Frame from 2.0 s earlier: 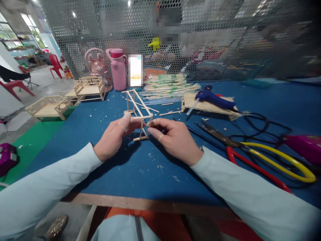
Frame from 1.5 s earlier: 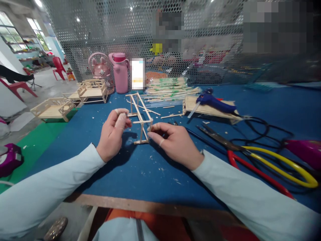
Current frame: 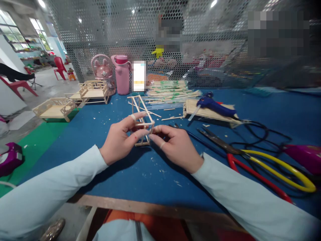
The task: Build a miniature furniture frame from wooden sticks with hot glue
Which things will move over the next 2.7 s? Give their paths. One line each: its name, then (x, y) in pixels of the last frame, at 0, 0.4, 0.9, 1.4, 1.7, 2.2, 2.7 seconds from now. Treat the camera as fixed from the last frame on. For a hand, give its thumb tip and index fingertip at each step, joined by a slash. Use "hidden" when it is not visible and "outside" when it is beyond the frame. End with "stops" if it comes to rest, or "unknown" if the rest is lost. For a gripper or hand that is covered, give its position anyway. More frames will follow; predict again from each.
left hand: (147, 131)/(147, 116) (146, 129)/(143, 114) (146, 128)/(141, 123) (147, 133)/(143, 125) (141, 143)/(145, 133) (128, 138)/(138, 134) (129, 124)/(130, 126)
right hand: (150, 135)/(148, 136) (150, 135)/(148, 137) (153, 127)/(146, 120) (151, 128)/(143, 122) (152, 129)/(145, 120) (172, 125)/(186, 97) (159, 129)/(158, 124)

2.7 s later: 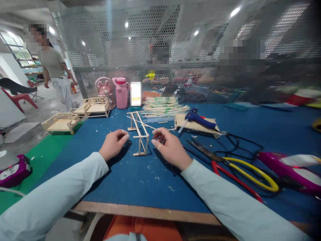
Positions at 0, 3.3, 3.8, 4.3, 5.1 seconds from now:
blue hot glue gun: (200, 120) (175, 163) (194, 158) (192, 157) (189, 154)
left hand: (128, 136)/(128, 138) (133, 141)/(134, 135) (133, 138)/(134, 130) (135, 137)/(137, 138) (136, 138)/(138, 139)
right hand: (154, 140)/(153, 136) (171, 171)/(167, 161) (179, 167)/(175, 157) unknown

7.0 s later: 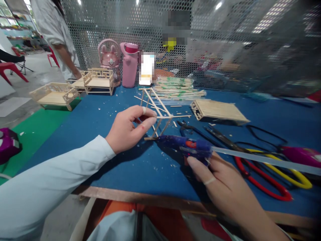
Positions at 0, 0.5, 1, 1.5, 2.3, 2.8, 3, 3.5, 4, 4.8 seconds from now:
wooden stick frame: (157, 113) (157, 114) (157, 112) (157, 113) (156, 113) (154, 115) (154, 115) (156, 118) (144, 123) (146, 124)
blue hot glue gun: (188, 146) (190, 148) (182, 156) (182, 156) (199, 157) (206, 158) (210, 159) (217, 165) (211, 130) (193, 104)
right hand: (188, 155)/(179, 150) (189, 158)/(178, 152) (179, 162)/(174, 147) (182, 164)/(175, 149) (196, 165)/(189, 148) (202, 168)/(197, 146) (206, 169)/(201, 147) (212, 174)/(205, 152) (210, 137)/(200, 130) (196, 107)/(190, 109)

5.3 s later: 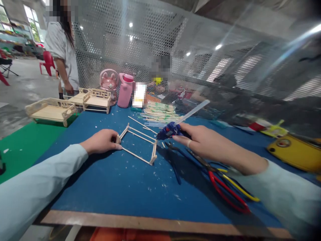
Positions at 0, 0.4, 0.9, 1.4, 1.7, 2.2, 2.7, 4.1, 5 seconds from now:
wooden stick frame: (138, 143) (138, 143) (138, 143) (138, 144) (139, 144) (139, 144) (139, 144) (138, 142) (155, 125)
blue hot glue gun: (171, 131) (170, 131) (170, 131) (171, 128) (151, 117) (144, 118) (158, 117) (204, 129) (211, 135)
left hand: (122, 148)/(118, 145) (122, 148)/(117, 146) (122, 148)/(117, 145) (122, 147)/(118, 146) (123, 147)/(118, 145) (122, 147)/(118, 145) (122, 146)/(118, 146) (123, 138)/(117, 139) (138, 128)/(132, 135)
right hand: (173, 136)/(175, 136) (172, 137)/(176, 138) (172, 136)/(176, 137) (174, 133)/(175, 133) (153, 121)/(149, 118) (146, 122)/(142, 120) (159, 122)/(154, 117) (200, 133)/(202, 126) (166, 129)/(164, 138)

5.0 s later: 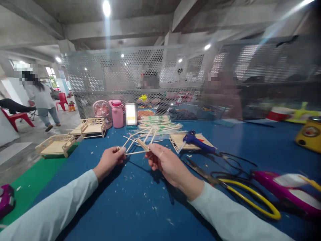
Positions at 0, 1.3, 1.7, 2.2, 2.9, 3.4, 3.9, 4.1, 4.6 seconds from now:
wooden stick frame: (139, 143) (137, 154) (140, 154) (140, 156) (141, 161) (141, 159) (137, 155) stops
left hand: (127, 148)/(125, 155) (127, 146)/(123, 134) (120, 143)/(125, 136) (120, 140)/(128, 136) (122, 150)/(129, 147) (126, 155)/(129, 150) (130, 159)/(134, 148) stops
right hand: (147, 144)/(147, 154) (141, 166)/(149, 178) (151, 160)/(157, 170) (151, 161)/(157, 171) (154, 160)/(159, 171) (152, 160)/(149, 149) (142, 157)/(138, 154) stops

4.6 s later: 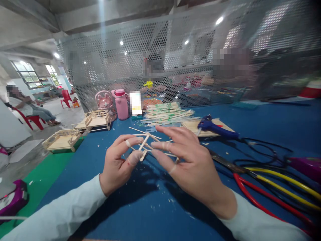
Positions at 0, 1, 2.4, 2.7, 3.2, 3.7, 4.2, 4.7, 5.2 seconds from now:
wooden stick frame: (149, 147) (154, 162) (152, 159) (151, 152) (148, 147) stops
short wooden stick: hidden (148, 174) (157, 186) (141, 153) (143, 158) (146, 159) (146, 159) (147, 160) (149, 158)
left hand: (141, 152)/(145, 141) (140, 152)/(149, 155) (161, 185)/(155, 188) (145, 155)/(146, 159) (144, 162)/(148, 162) (145, 163)/(149, 163) (146, 162)/(150, 162) (147, 162)/(152, 162) (136, 158)/(144, 152)
right hand: (156, 148)/(150, 146) (160, 142)/(156, 143) (158, 173)/(157, 182) (156, 165)/(157, 173) (152, 161)/(152, 167) (152, 162)/(152, 167) (151, 161)/(152, 167) (152, 162)/(152, 168) (153, 160)/(152, 164)

